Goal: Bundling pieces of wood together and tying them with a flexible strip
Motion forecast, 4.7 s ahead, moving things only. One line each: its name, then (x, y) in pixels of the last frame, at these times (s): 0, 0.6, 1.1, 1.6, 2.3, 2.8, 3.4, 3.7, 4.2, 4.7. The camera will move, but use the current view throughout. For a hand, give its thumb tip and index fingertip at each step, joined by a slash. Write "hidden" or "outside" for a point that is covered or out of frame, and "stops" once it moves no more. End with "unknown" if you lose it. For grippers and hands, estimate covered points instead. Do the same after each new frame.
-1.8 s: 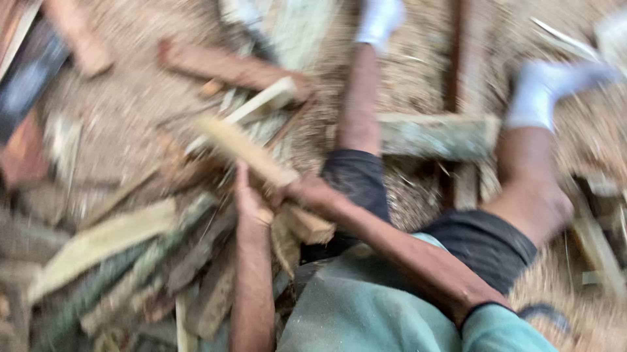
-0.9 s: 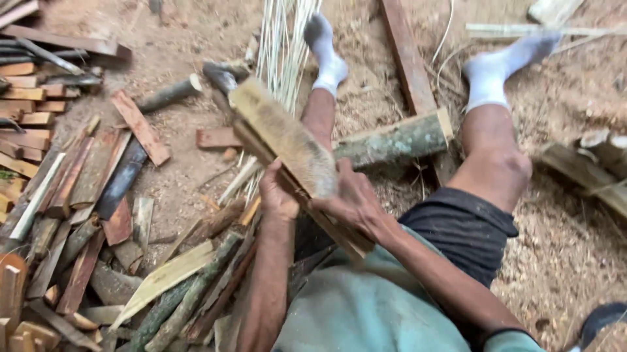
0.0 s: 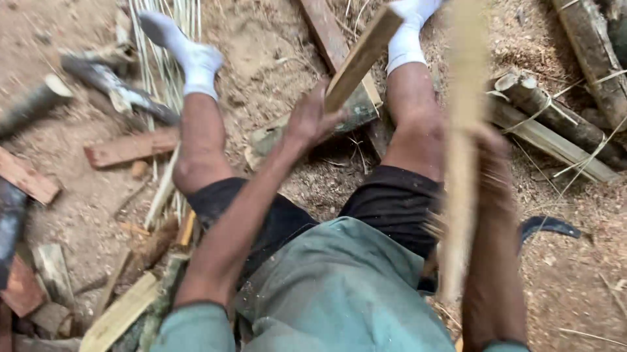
wide pale wood slab with rough brown back: (462, 152) (495, 139) (378, 143) (350, 126) (339, 117) (365, 83) (395, 122) (353, 135) (336, 126) (329, 140)
narrow brown wood plank: (355, 66) (320, 106) (332, 106) (331, 110) (307, 132) (327, 115) (324, 124) (329, 120) (330, 108) (327, 115)
split log with lichen-spotted bark: (318, 125) (318, 125) (318, 125) (318, 125) (318, 125) (318, 125) (318, 125) (318, 125) (318, 125) (337, 145)
left hand: (356, 116)/(339, 83) (335, 111)/(333, 79) (333, 113)/(338, 94) (340, 105)/(340, 104) (321, 116)/(335, 102) (323, 128)/(330, 102) (315, 134)/(330, 112) (318, 129)/(330, 111) (338, 116)/(330, 107) (334, 126)/(326, 128)
right hand: (458, 107)/(459, 101) (510, 162)/(509, 145) (364, 146)/(385, 139) (332, 139)/(356, 138) (318, 135)/(345, 129) (349, 113)/(376, 98) (379, 139)/(353, 127) (324, 150)/(306, 143) (302, 146)/(287, 130) (316, 142)/(316, 149)

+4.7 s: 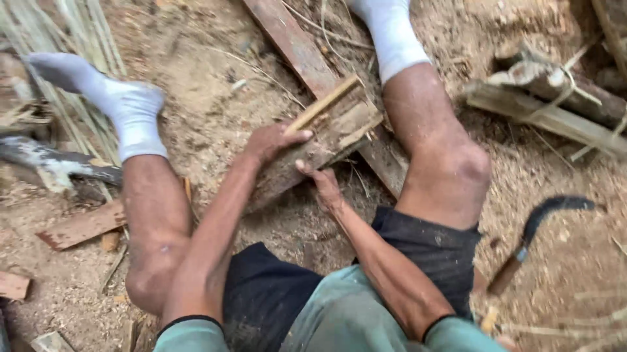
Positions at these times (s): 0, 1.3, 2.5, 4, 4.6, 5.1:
wide pale wood slab with rough brown back: (313, 152) (336, 265) (333, 257) (326, 259) (338, 331) (349, 314)
narrow brown wood plank: (304, 119) (368, 215) (365, 205) (350, 208) hidden hidden
split log with lichen-spotted bark: (323, 164) (403, 322) (402, 308) (363, 337) outside outside
thin pale flexible tying strip: hidden outside outside (324, 173) (413, 298) (425, 326)
left hand: (316, 138)/(306, 131) (357, 235)/(358, 227) (358, 215)/(357, 214) (343, 228)/(347, 201) (386, 276)/(377, 271) (398, 268)/(390, 262)
right hand: (298, 161)/(300, 161) outside/(572, 188) (516, 205)/(532, 198) (414, 274)/(412, 270) (392, 277)/(444, 313) (358, 238)/(367, 235)

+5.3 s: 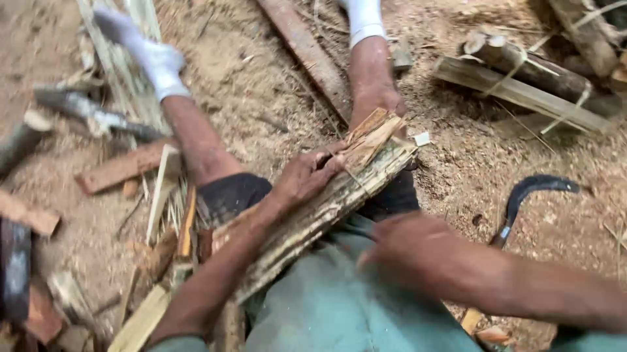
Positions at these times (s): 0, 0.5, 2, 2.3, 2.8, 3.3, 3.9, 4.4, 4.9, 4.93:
wide pale wood slab with rough brown back: (318, 191) (318, 192) (282, 204) (274, 196) (268, 170) (265, 170) (264, 177) (268, 174) (276, 185) (276, 184)
split log with lichen-spotted bark: (323, 215) (319, 215) (309, 214) (292, 210) (281, 183) (296, 173) (303, 181) (299, 186) (299, 201) (299, 200)
thin pale flexible tying strip: (351, 176) (353, 174) (330, 201) (310, 157) (286, 146) (316, 138) (328, 145) (336, 157) (354, 156) (358, 157)
left hand: (344, 161)/(347, 155) (331, 158)/(341, 152) (294, 97)/(316, 123) (311, 71)/(321, 106) (295, 61)/(307, 93) (268, 61)/(293, 89) (327, 141)/(324, 133) (332, 141)/(329, 142) (346, 155)/(342, 151) (346, 156)/(343, 152)
right hand: (368, 250)/(366, 240) (408, 146)/(367, 130) (329, 211)/(338, 222) (331, 173)/(327, 195) (296, 158)/(312, 185) (323, 191)/(340, 197) (322, 200)/(343, 201) (330, 204)/(351, 208) (386, 153)/(380, 181) (390, 159)/(391, 193)

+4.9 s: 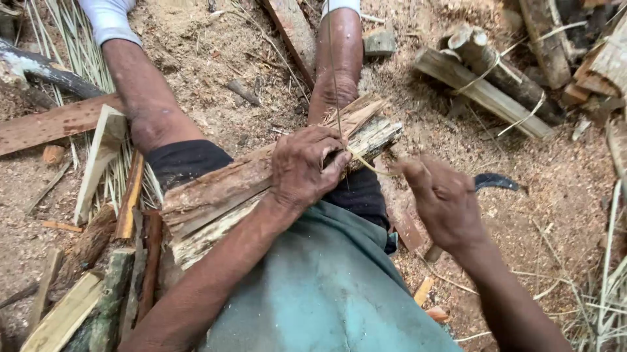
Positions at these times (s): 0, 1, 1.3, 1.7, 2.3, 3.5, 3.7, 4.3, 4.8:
thin pale flexible tying strip: (360, 158) (378, 139) (378, 168) (384, 137) (382, 135) (386, 152) (376, 173) (379, 129) (380, 177)
left hand: (348, 155)/(344, 150) (357, 155)/(350, 152) (357, 158)/(351, 158) (359, 158)/(349, 157) (360, 161)/(352, 156) (351, 153)/(346, 154) (349, 149)/(349, 149) (355, 154)/(348, 153) (358, 159)/(352, 157)
right hand: (410, 171)/(400, 205) (402, 138)/(396, 127) (405, 170)/(418, 179) (415, 122)/(418, 131) (394, 127)/(394, 123) (418, 157)/(437, 148) (397, 190)/(420, 193) (400, 103)/(417, 111) (408, 215)/(409, 214)

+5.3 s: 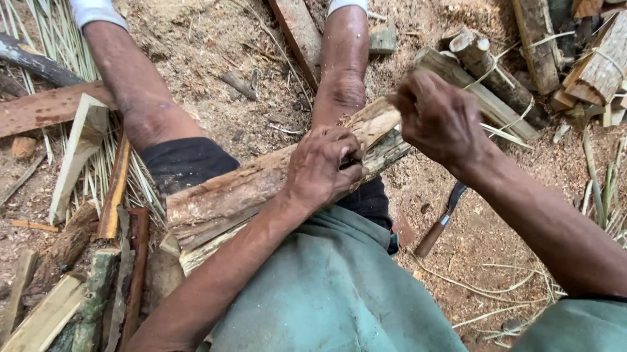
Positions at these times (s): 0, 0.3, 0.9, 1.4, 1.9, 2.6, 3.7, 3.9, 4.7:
wide pale wood slab with rough brown back: (276, 174) (276, 178) (272, 181) (270, 185) (294, 181) (281, 190) hidden hidden hidden
split log with lichen-spotted bark: (294, 200) (297, 200) (305, 211) (312, 212) (303, 216) (310, 203) (320, 195) (326, 197) (317, 195)
thin pale flexible tying strip: (380, 132) (395, 168) (353, 156) (365, 141) (354, 201) (363, 152) (367, 113) (366, 108) (363, 96)
left hand: (363, 168)/(353, 160) (362, 168)/(359, 159) (354, 127)/(361, 142) (376, 166)/(355, 109) (364, 167)/(351, 124) (307, 155)/(326, 162) (353, 124)/(346, 116) (352, 129)/(345, 118) (341, 113)/(341, 102)
right hand: (394, 99)/(409, 98) (427, 171)/(440, 181) (357, 195)/(348, 185) (394, 119)/(394, 120) (360, 208)/(359, 211) (375, 176)/(384, 177) (434, 115)/(416, 106) (411, 109)/(411, 104) (374, 115)/(370, 112)

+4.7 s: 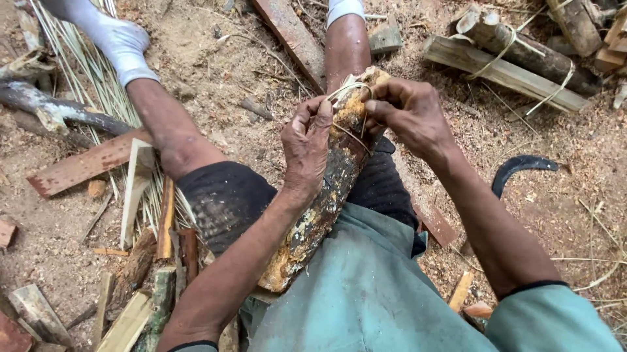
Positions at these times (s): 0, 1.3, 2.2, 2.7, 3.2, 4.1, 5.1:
thin pale flexible tying strip: (351, 88) (353, 97) (357, 93) (351, 107) (350, 100) (348, 100) (357, 94)
right hand: (368, 102)/(364, 100) (362, 120)/(361, 116) (374, 102)/(376, 103) (365, 115)/(365, 118) (365, 112)/(365, 109) (357, 120)/(366, 122) (361, 157)/(359, 151)

